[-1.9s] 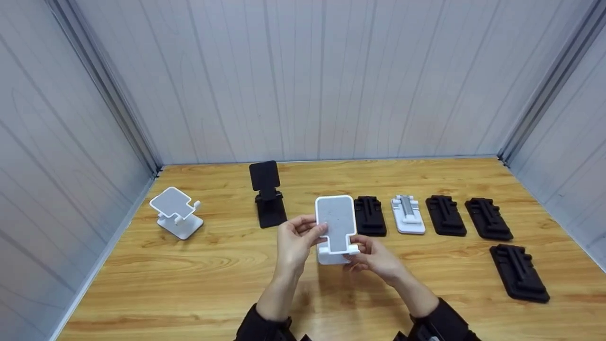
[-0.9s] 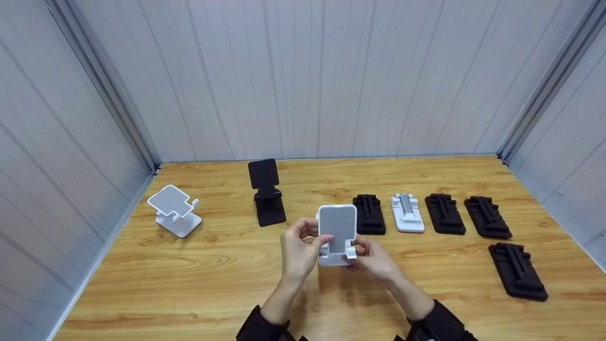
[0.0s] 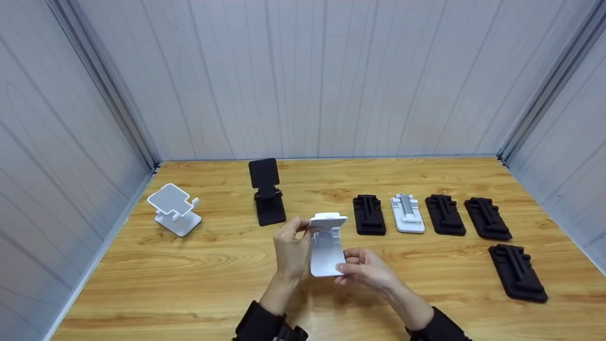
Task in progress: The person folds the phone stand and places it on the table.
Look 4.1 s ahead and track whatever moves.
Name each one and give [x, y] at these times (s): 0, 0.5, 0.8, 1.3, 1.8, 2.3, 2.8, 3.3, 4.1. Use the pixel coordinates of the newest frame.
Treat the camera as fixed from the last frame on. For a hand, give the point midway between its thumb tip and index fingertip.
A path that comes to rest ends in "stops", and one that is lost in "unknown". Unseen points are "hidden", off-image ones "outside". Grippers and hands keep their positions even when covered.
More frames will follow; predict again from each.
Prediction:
white folding phone stand: [328, 244] [327, 244] [331, 241] [332, 245] [335, 244] [339, 239] [345, 235] [348, 233] [352, 232]
left hand: [310, 224] [313, 222] [316, 218] [317, 220] [317, 223] [323, 227] [331, 233] [335, 238] [339, 241]
right hand: [332, 263] [332, 262] [335, 259] [336, 259] [339, 256] [343, 252] [347, 247] [350, 243] [357, 228]

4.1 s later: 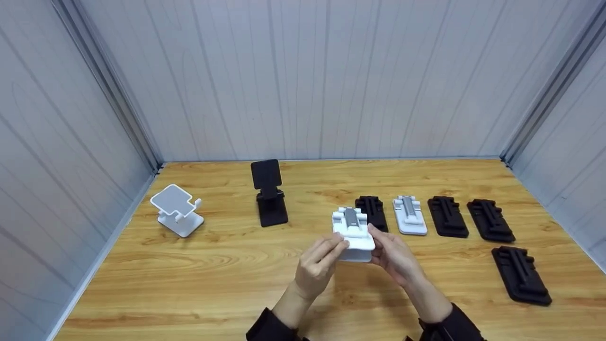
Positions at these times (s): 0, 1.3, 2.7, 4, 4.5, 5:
white folding phone stand: [354, 234] [364, 226] [400, 245] hidden [470, 267] [472, 267]
black folding phone stand: [269, 193] [269, 193] [269, 193] [270, 194] [278, 200] [292, 216]
left hand: [341, 242] [348, 235] [273, 198] [259, 202] [264, 210] [278, 222]
right hand: [359, 229] [370, 226] [406, 243] unknown

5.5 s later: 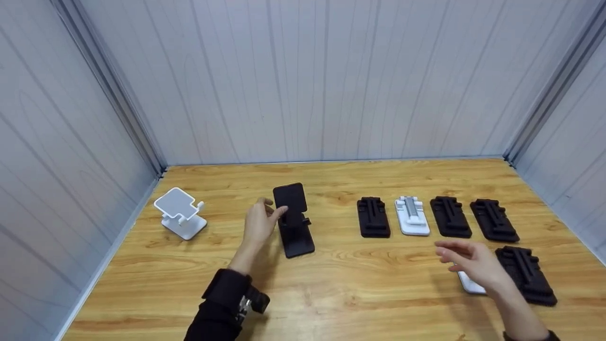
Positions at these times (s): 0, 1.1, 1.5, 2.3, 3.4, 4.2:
black folding phone stand: [294, 220] [322, 218] [338, 222] [339, 225] stops
left hand: [277, 205] [307, 196] [322, 201] [327, 213] [324, 200] [323, 193]
right hand: [435, 243] [345, 237] [343, 240] stops

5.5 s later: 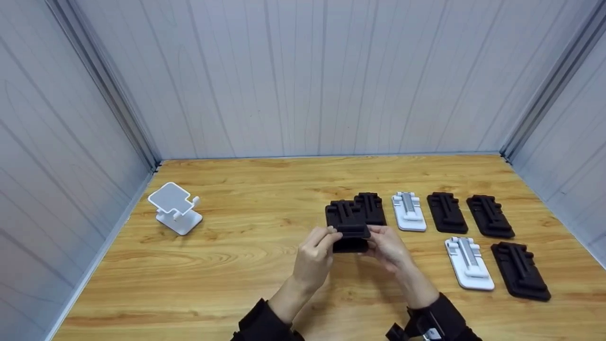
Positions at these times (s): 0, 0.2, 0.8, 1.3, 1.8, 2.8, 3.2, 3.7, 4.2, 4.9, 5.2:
black folding phone stand: [347, 226] [346, 226] [346, 227] [351, 222] [350, 223] [388, 242] [413, 256] [425, 260] stops
white folding phone stand: [175, 208] [175, 208] [175, 208] [175, 208] [175, 208] [175, 208] [175, 208] [176, 207] [174, 208] [201, 205] [231, 201]
left hand: [335, 233] [334, 232] [337, 237] [331, 221] [333, 231] [238, 224] [184, 221] [168, 204] [169, 210] [193, 208] [222, 203]
right hand: [352, 228] [352, 227] [355, 224] [358, 221] [357, 221] [392, 241] [416, 254] [428, 258] [432, 259] [436, 262] [434, 256]

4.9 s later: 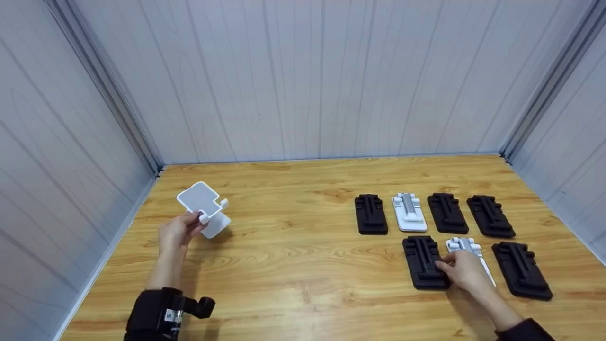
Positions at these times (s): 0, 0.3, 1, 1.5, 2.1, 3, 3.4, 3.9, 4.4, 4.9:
white folding phone stand: [204, 208] [233, 203] [304, 213] [330, 224] [341, 231] [339, 231] [337, 229] [337, 231] [333, 238] [336, 237]
left hand: [195, 211] [224, 206] [290, 218] [316, 229] [329, 237] [330, 238] [328, 233] [323, 225] [315, 219] [323, 214]
right hand: [437, 263] [435, 256] [366, 241] [343, 236] [343, 245] [343, 244] [342, 243] [337, 244] stops

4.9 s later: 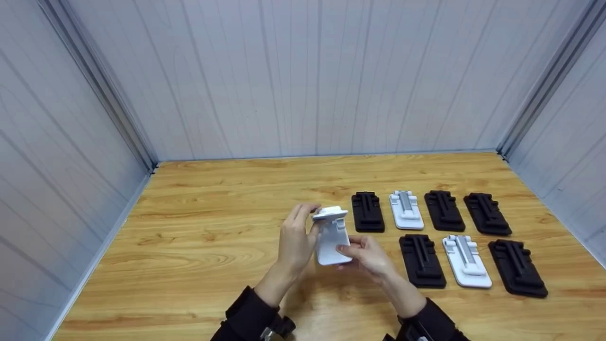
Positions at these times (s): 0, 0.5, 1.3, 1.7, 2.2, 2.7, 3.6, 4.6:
white folding phone stand: [332, 236] [335, 238] [338, 235] [343, 231] [343, 228] [346, 230] [350, 227] [352, 229]
left hand: [319, 213] [319, 218] [325, 230] [330, 236] [330, 235] [335, 240] [334, 230] [339, 238]
right hand: [332, 244] [333, 244] [338, 241] [346, 239] [346, 228] [349, 225] [354, 222] [358, 222]

